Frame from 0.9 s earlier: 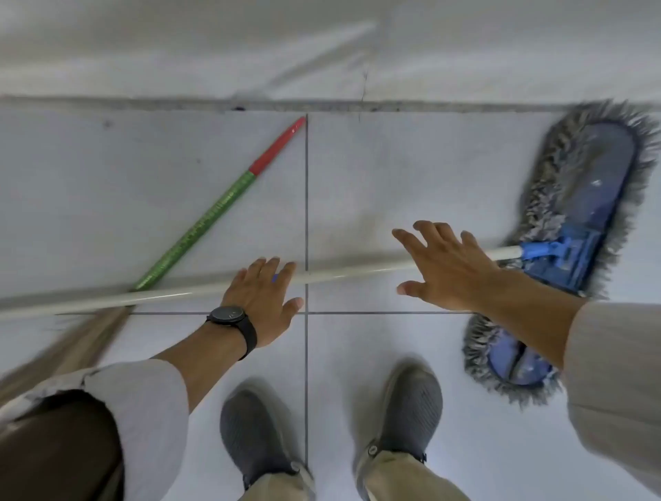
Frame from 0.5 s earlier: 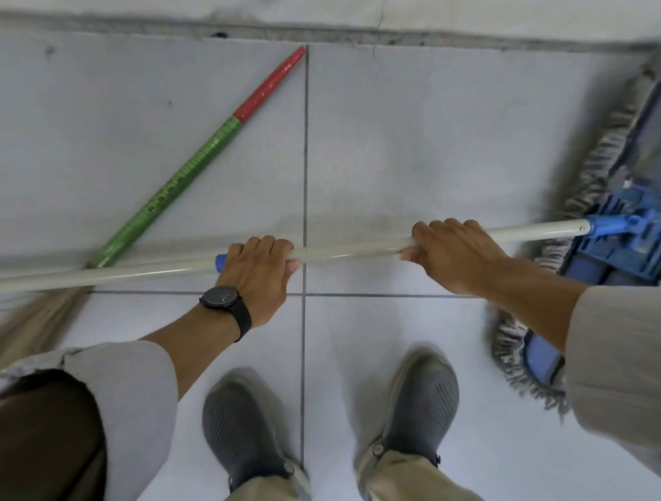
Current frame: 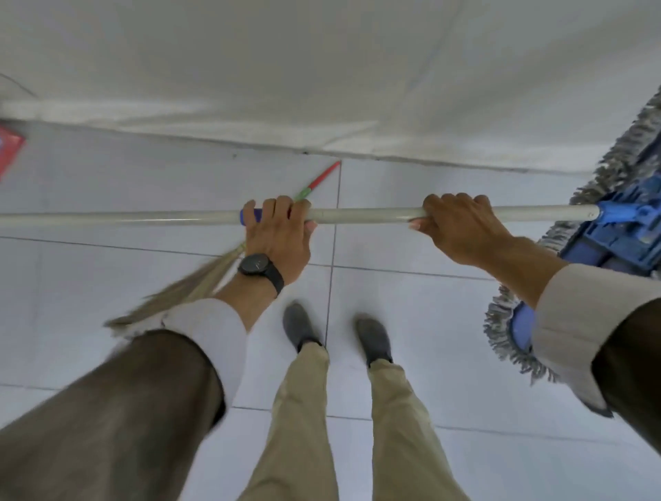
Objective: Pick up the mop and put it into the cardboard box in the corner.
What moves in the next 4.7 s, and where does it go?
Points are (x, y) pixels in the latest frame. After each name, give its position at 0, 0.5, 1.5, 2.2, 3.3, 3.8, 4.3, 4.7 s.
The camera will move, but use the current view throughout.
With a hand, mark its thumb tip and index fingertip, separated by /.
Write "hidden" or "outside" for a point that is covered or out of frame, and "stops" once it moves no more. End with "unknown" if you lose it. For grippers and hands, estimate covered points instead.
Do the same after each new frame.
blue flat mop with white handle: (341, 216) (190, 377) outside hidden outside outside outside outside
left hand: (301, 220)/(289, 202) outside/(21, 429) outside unknown
right hand: (415, 218)/(440, 216) (342, 337)/(377, 298) outside unknown

